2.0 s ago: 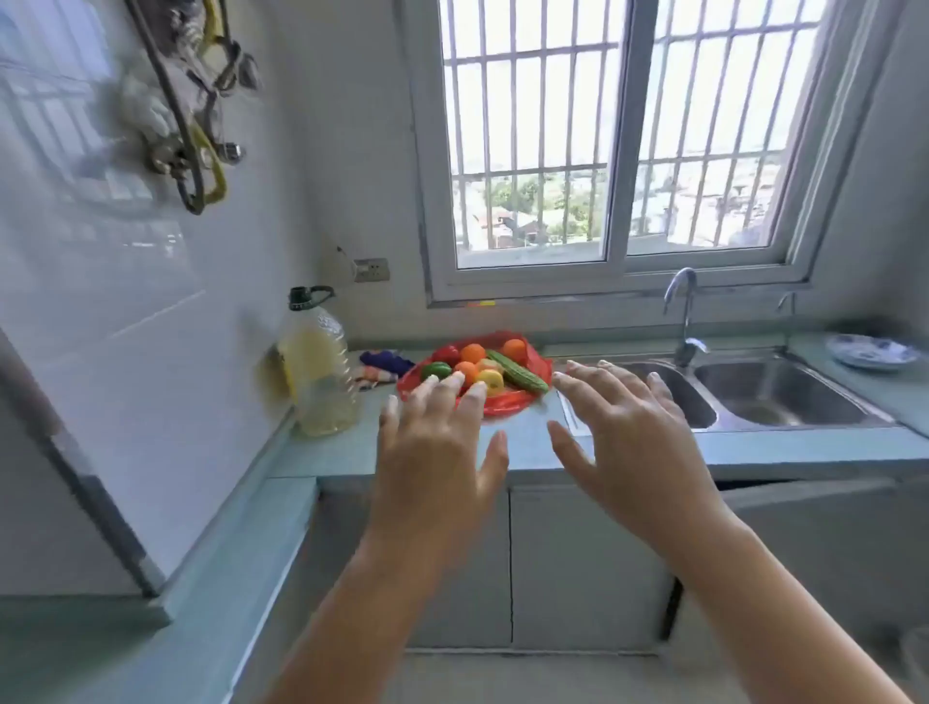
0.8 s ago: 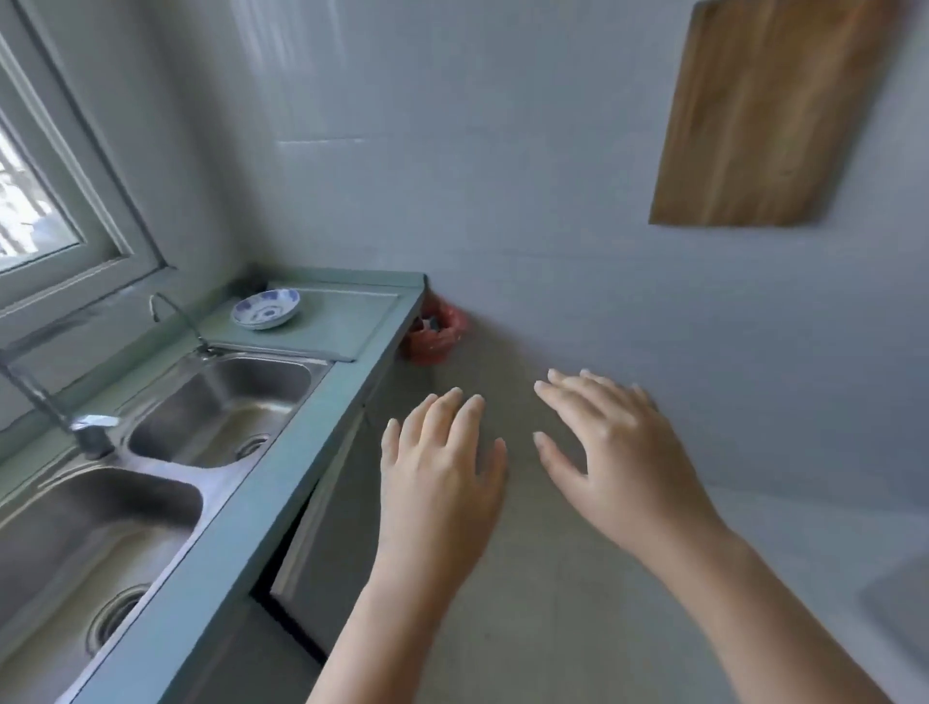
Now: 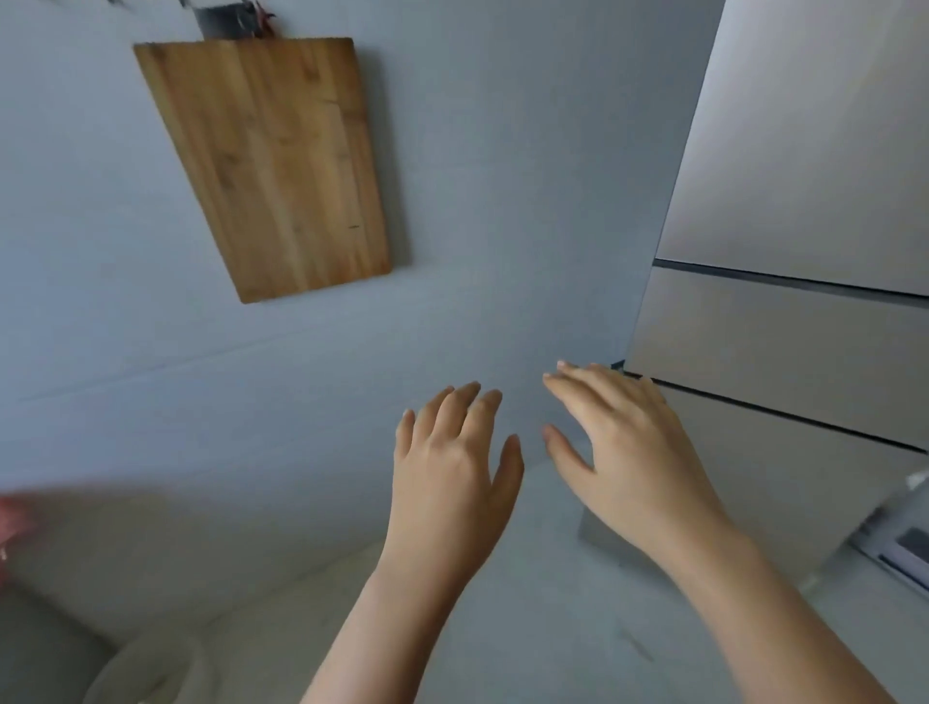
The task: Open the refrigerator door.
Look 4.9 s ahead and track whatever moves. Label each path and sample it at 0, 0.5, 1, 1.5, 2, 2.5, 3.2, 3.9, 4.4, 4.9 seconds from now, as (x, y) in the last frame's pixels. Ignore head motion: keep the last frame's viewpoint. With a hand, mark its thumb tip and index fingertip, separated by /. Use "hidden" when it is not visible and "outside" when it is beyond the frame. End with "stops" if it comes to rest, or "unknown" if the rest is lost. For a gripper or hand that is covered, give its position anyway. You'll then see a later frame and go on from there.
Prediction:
refrigerator door: (813, 145) (813, 145) (813, 145) (813, 145) (831, 97) (840, 94) (799, 132) (901, 130) outside outside
left hand: (509, 435)/(491, 399) (572, 301)/(565, 289) (599, 224)/(602, 219) (677, 184)/(678, 163) (688, 170)/(689, 147) (688, 172)/(689, 148) (702, 202)/(699, 165) (807, 258)/(823, 212) (915, 297)/outside (844, 295)/(870, 284)
right hand: (548, 422)/(553, 387) (608, 278)/(616, 267) (637, 212)/(650, 206) (697, 175)/(707, 167) (702, 168)/(712, 157) (701, 175)/(711, 164) (705, 209)/(729, 194) (821, 274)/(869, 257) outside (924, 332)/outside

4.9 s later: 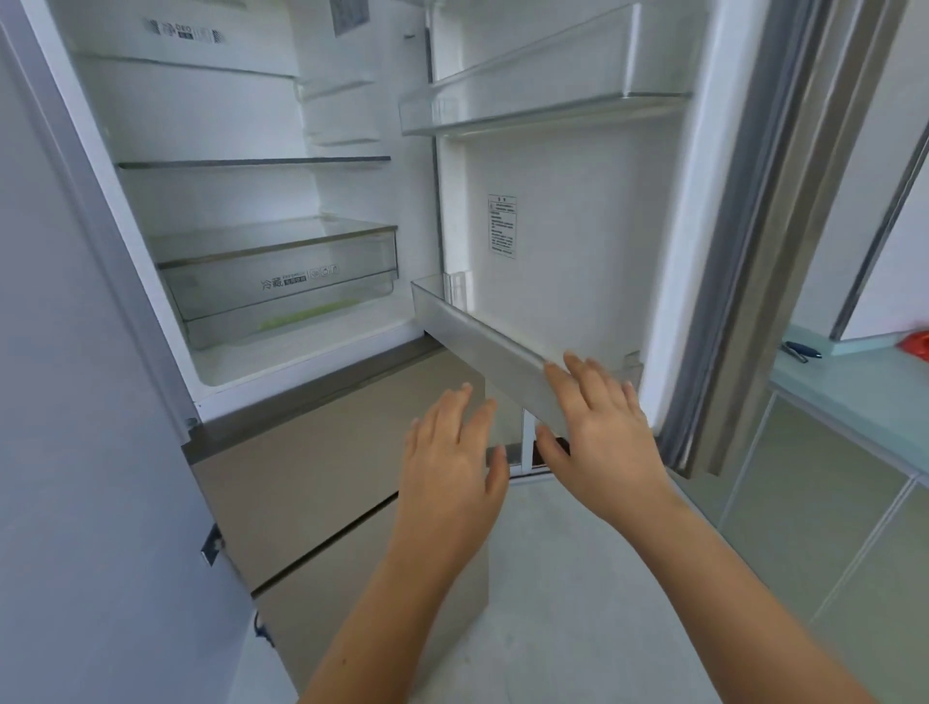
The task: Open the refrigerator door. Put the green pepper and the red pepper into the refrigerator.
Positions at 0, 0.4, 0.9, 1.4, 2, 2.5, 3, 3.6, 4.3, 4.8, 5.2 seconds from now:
refrigerator door: (602, 225) (616, 212) (628, 190) (617, 191) (617, 202) (617, 202) hidden hidden hidden hidden hidden
left hand: (493, 445)/(484, 412) (547, 416)/(542, 391) (658, 337)/(648, 319) (670, 316)/(661, 301) (712, 330)/(714, 314) outside unknown
right hand: (541, 428)/(555, 373) (596, 404)/(619, 343) (682, 335)/(697, 308) (694, 309)/(703, 290) (740, 327)/(755, 309) outside unknown

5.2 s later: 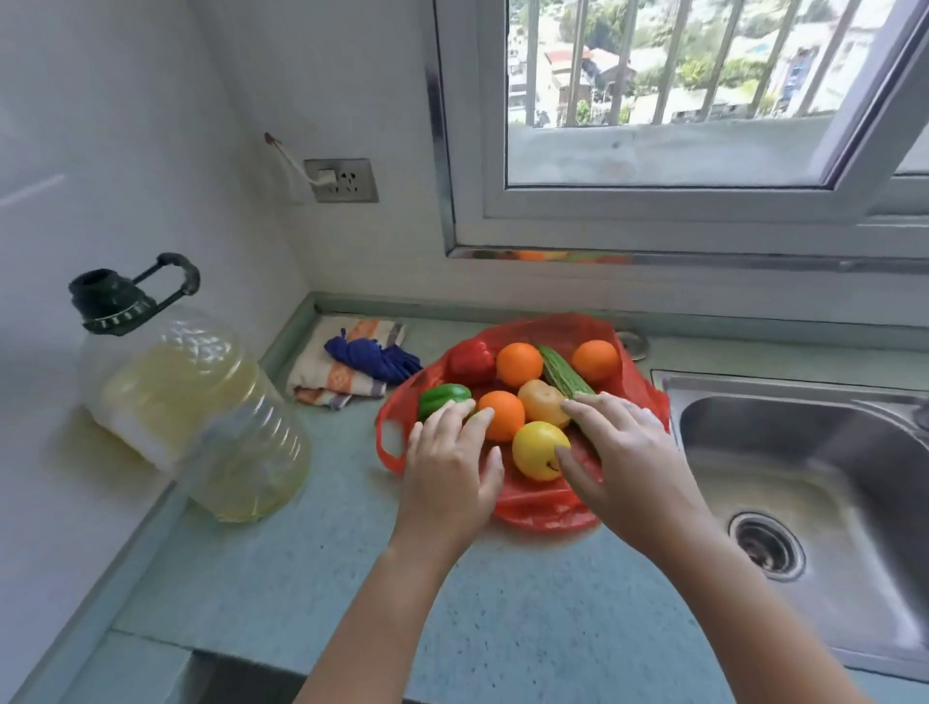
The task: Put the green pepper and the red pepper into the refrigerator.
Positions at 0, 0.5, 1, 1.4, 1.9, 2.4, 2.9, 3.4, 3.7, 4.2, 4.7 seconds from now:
green bell pepper: (443, 399) (443, 399) (443, 399) (453, 404) (443, 394) (430, 365) (500, 382) (762, 568) outside hidden hidden
red bell pepper: (472, 361) (472, 361) (472, 361) (469, 357) (468, 359) (473, 336) (580, 370) (899, 661) outside hidden hidden
left hand: (496, 449)/(489, 418) (465, 388)/(462, 367) (469, 405)/(460, 372) (467, 410)/(457, 367) (457, 398)/(445, 367) (443, 370)/(425, 335) (510, 401)/(500, 346) (766, 602)/(777, 515) outside unknown
right hand: (557, 449)/(563, 405) (492, 375)/(499, 353) (479, 371)/(479, 343) (474, 368)/(472, 333) (471, 374)/(468, 334) (467, 353)/(479, 312) (562, 392)/(597, 337) (857, 666)/outside unknown

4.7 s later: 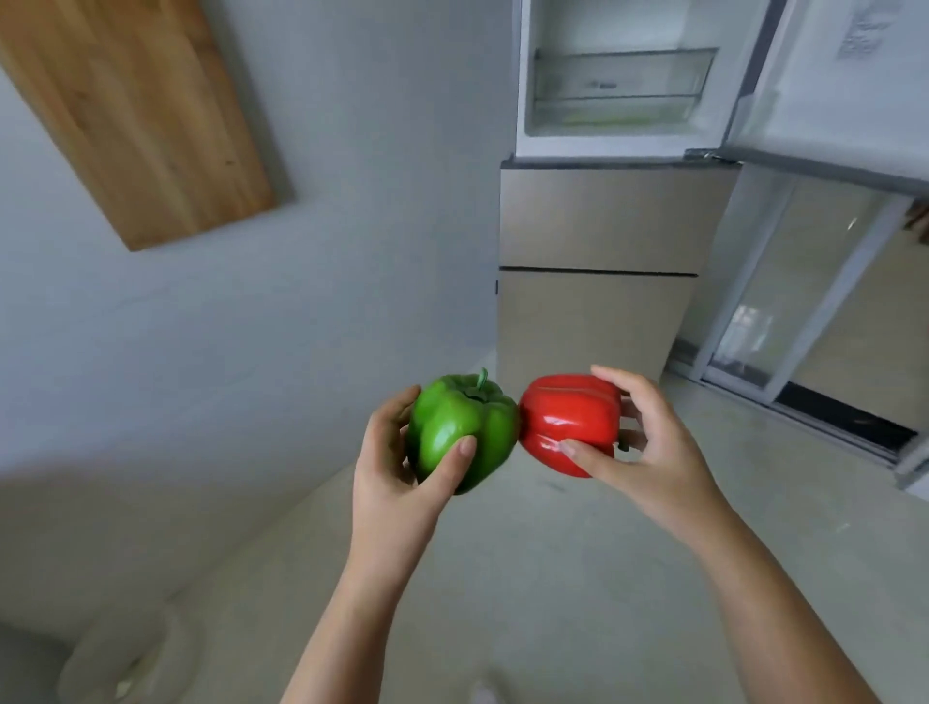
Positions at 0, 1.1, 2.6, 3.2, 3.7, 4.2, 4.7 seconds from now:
green bell pepper: (462, 431) (610, 157) (587, 50) (569, 63) (551, 38) stops
red bell pepper: (569, 424) (682, 109) (631, 23) (614, 30) (611, 33) (583, 31) (573, 32)
left hand: (473, 451)/(429, 388) (632, 111)/(610, 103) (599, 13)/(587, 4) (578, 37)/(572, 15) (589, 35)/(574, 10) (570, 38)/(557, 14) (566, 42)/(553, 18)
right hand: (559, 447)/(589, 370) (672, 123)/(703, 82) (625, 27)/outside (607, 33)/outside (608, 40)/(616, 13) (579, 34)/(585, 16) (569, 38)/(577, 13)

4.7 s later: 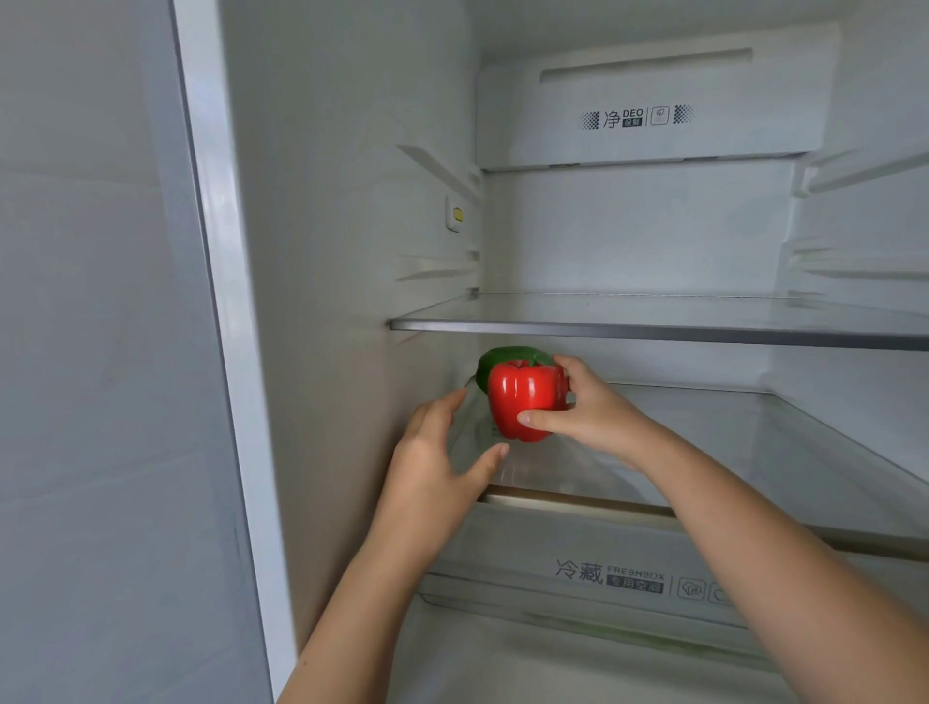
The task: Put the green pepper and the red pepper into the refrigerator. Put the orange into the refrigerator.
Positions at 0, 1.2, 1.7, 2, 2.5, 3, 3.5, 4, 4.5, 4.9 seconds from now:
red bell pepper: (525, 399) (514, 427) (514, 427) hidden hidden hidden hidden hidden hidden hidden
left hand: (499, 442)/(463, 378) outside/(423, 633) outside unknown
right hand: (514, 415)/(538, 350) outside/(513, 610) outside unknown

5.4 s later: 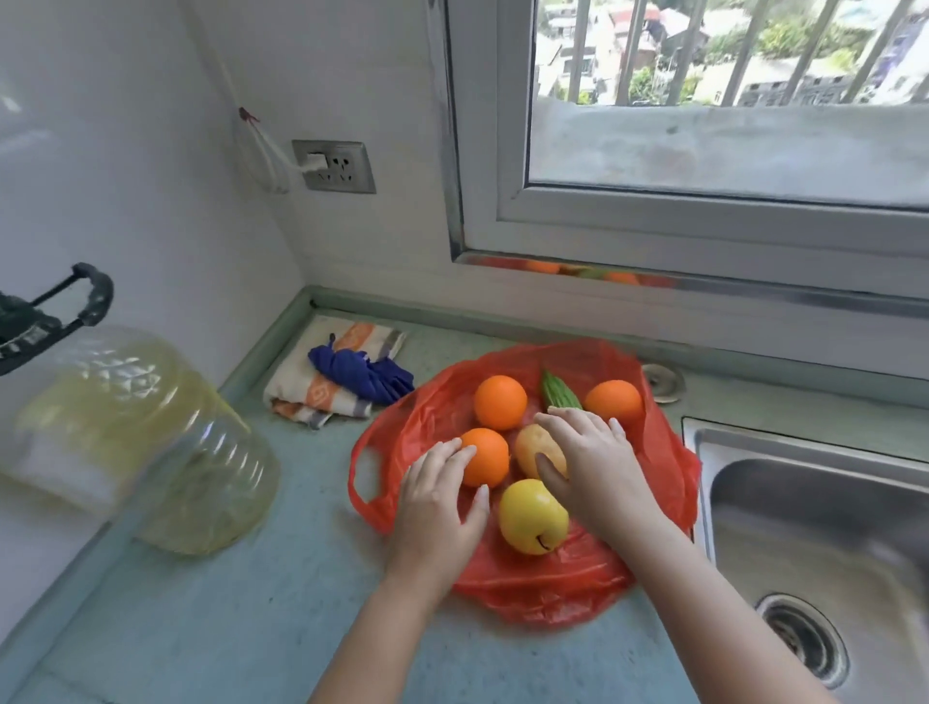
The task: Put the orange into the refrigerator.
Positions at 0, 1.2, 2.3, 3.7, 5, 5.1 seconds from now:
orange: (482, 457) (453, 444) (494, 408) hidden hidden hidden
orange: (499, 402) (482, 391) (588, 386) hidden hidden hidden
left hand: (485, 484)/(474, 450) (473, 458)/(441, 412) (513, 448)/(483, 377) unknown
right hand: (538, 458)/(538, 420) (475, 409)/(486, 361) (564, 408)/(609, 344) unknown

